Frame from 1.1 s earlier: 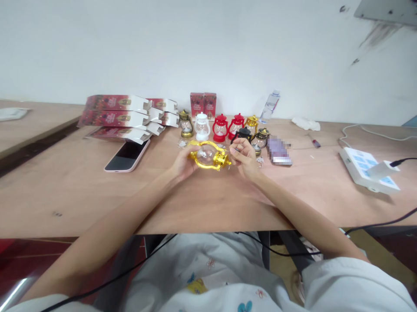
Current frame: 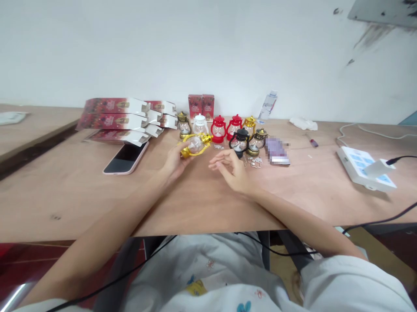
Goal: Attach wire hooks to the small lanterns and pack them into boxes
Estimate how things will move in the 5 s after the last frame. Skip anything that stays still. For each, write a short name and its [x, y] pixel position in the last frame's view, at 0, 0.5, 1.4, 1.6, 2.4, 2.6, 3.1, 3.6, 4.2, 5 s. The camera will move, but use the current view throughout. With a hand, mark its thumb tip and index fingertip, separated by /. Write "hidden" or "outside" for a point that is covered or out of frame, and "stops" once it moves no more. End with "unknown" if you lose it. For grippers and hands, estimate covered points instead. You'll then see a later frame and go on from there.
gold mini lantern: [195, 145] [213, 154] [218, 153] stops
red printed lantern box: [113, 121] [113, 121] [113, 121] [113, 121] [119, 123] [136, 113] [199, 149] stops
flat red printed carton: [115, 106] [115, 106] [115, 106] [115, 106] [99, 111] [68, 129] stops
flat red printed carton: [119, 137] [119, 137] [119, 137] [119, 137] [84, 145] [81, 149] stops
left hand: [192, 143]/[190, 141] [210, 160]/[205, 153] [121, 129]/[117, 127] [131, 140]/[132, 131] [142, 133]/[115, 116] [157, 126]/[127, 109] [202, 160]/[197, 139] [202, 160]/[198, 141] [209, 159]/[204, 139] [205, 160]/[206, 150]
right hand: [218, 162]/[220, 158] [217, 156]/[219, 150] [223, 160]/[229, 145] [220, 167]/[221, 152] [217, 173]/[214, 161] [216, 176]/[211, 163] [213, 176]/[210, 158] [217, 172]/[207, 165] [229, 159]/[216, 152] [219, 160]/[215, 145]

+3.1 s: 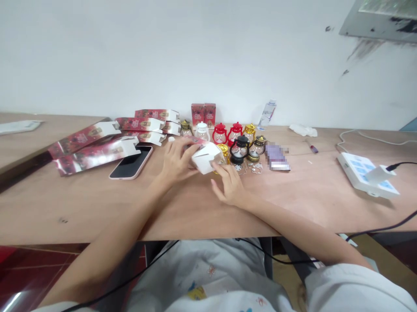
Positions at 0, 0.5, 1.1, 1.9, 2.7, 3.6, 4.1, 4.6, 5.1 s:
red printed lantern box: [201, 155] [201, 157] [200, 154] [202, 156] [196, 156] [197, 160] [197, 164] stops
left hand: [204, 165]/[199, 146] [204, 166]/[200, 148] [210, 164]/[206, 145] [206, 165]/[208, 156] [204, 166]/[202, 155] [208, 170]/[207, 155] [206, 172]/[209, 162] [212, 180]/[208, 166] [217, 185]/[211, 171]
right hand: [215, 181]/[212, 163] [218, 177]/[209, 170] [229, 164]/[217, 158] [221, 165]/[217, 152] [221, 171]/[210, 159] [224, 169]/[222, 150] [217, 170]/[213, 162] [214, 172]/[216, 166] [213, 172]/[216, 167]

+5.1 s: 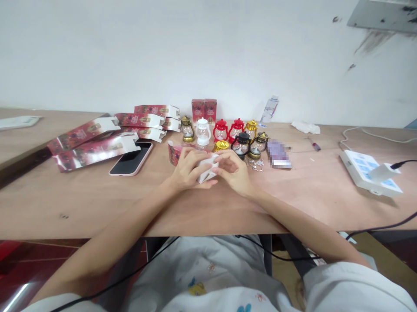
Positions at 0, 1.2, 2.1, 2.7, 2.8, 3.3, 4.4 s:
gold mini lantern: [222, 148] [222, 148] [221, 155] [228, 143] [224, 139] [212, 128] [210, 150]
red printed lantern box: [197, 163] [208, 169] [196, 148] [200, 152] [202, 153] [208, 159] [210, 164]
left hand: [217, 182]/[212, 168] [215, 182]/[212, 163] [201, 153]/[190, 127] [207, 158]/[189, 134] [210, 161]/[193, 135] [212, 163]/[195, 141] [213, 166]/[192, 128]
right hand: [213, 169]/[217, 164] [214, 172]/[213, 155] [216, 170]/[212, 156] [225, 146]/[237, 121] [220, 137]/[229, 110] [208, 126]/[216, 102] [213, 146]/[209, 147]

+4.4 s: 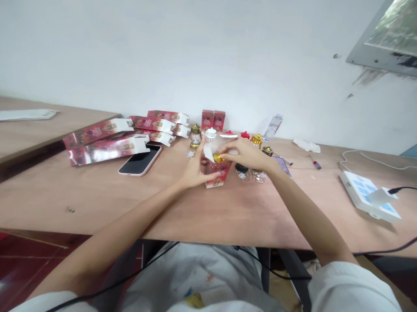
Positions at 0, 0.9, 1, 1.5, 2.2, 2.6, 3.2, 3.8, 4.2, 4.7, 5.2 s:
red printed lantern box: [217, 172] [218, 174] [218, 175] [216, 174] [252, 90] [235, 122] [230, 123] stops
black mini lantern: [242, 168] [242, 168] [242, 168] [242, 168] [242, 168] [242, 168] [242, 168] [242, 144] [215, 163] [207, 156] [212, 161]
left hand: [220, 174]/[205, 136] [217, 178]/[222, 155] [217, 178]/[220, 157] [218, 178]/[207, 149] [224, 190]/[225, 173] [224, 191]/[225, 174] [223, 190]/[225, 174] [223, 189]/[224, 170] [219, 170]/[217, 162] [215, 163]/[209, 155] [213, 165]/[212, 153]
right hand: [223, 155]/[219, 156] [218, 154]/[214, 134] [219, 161]/[208, 147] [215, 160]/[200, 154] [249, 107]/[261, 70] [235, 124]/[235, 112] [233, 120]/[234, 105] [242, 155]/[240, 145] [222, 173]/[222, 162] [231, 175]/[230, 168] [238, 173]/[230, 167]

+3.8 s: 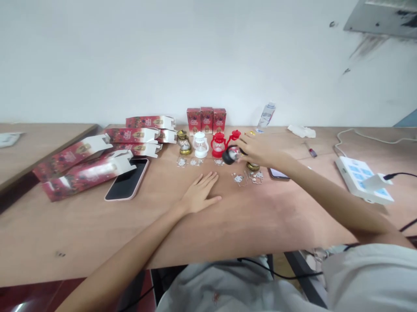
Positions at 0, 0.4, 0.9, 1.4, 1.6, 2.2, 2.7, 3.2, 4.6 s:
black mini lantern: [233, 154] [206, 179] [196, 170] [202, 176] [197, 175] [200, 179] [155, 156] [140, 157] [139, 153]
left hand: [220, 199]/[219, 177] [213, 183]/[210, 171] [208, 174]/[201, 165] [206, 177]/[203, 165] [203, 175]/[199, 164] [205, 179]/[204, 168] [169, 156]/[159, 156] [149, 150]/[142, 154] [153, 154]/[142, 153]
right hand: [235, 162]/[231, 150] [216, 188]/[215, 173] [226, 181]/[225, 172] [233, 180]/[224, 174] [236, 183]/[229, 180] [223, 190]/[217, 190] [232, 178]/[226, 176] [232, 179]/[227, 179] [226, 190]/[220, 187]

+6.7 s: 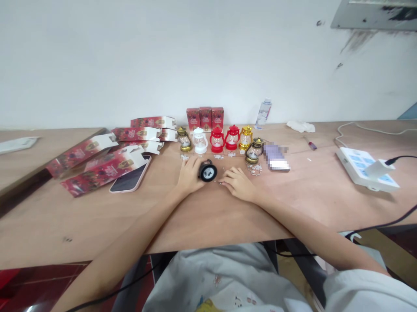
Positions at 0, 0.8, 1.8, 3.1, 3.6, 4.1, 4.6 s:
black mini lantern: [207, 171] [217, 178] [202, 166] [218, 179] [218, 178] [207, 167] [211, 172]
left hand: [207, 175]/[208, 162] [219, 184]/[218, 169] [207, 173]/[205, 160] [220, 185]/[220, 172] [220, 184]/[219, 171] [210, 174]/[206, 159] [214, 178]/[211, 165]
right hand: [222, 183]/[218, 183] [224, 179]/[224, 182] [224, 182]/[224, 182] [227, 179]/[224, 182] [228, 179]/[224, 179] [226, 178]/[222, 177] [228, 174]/[225, 175]

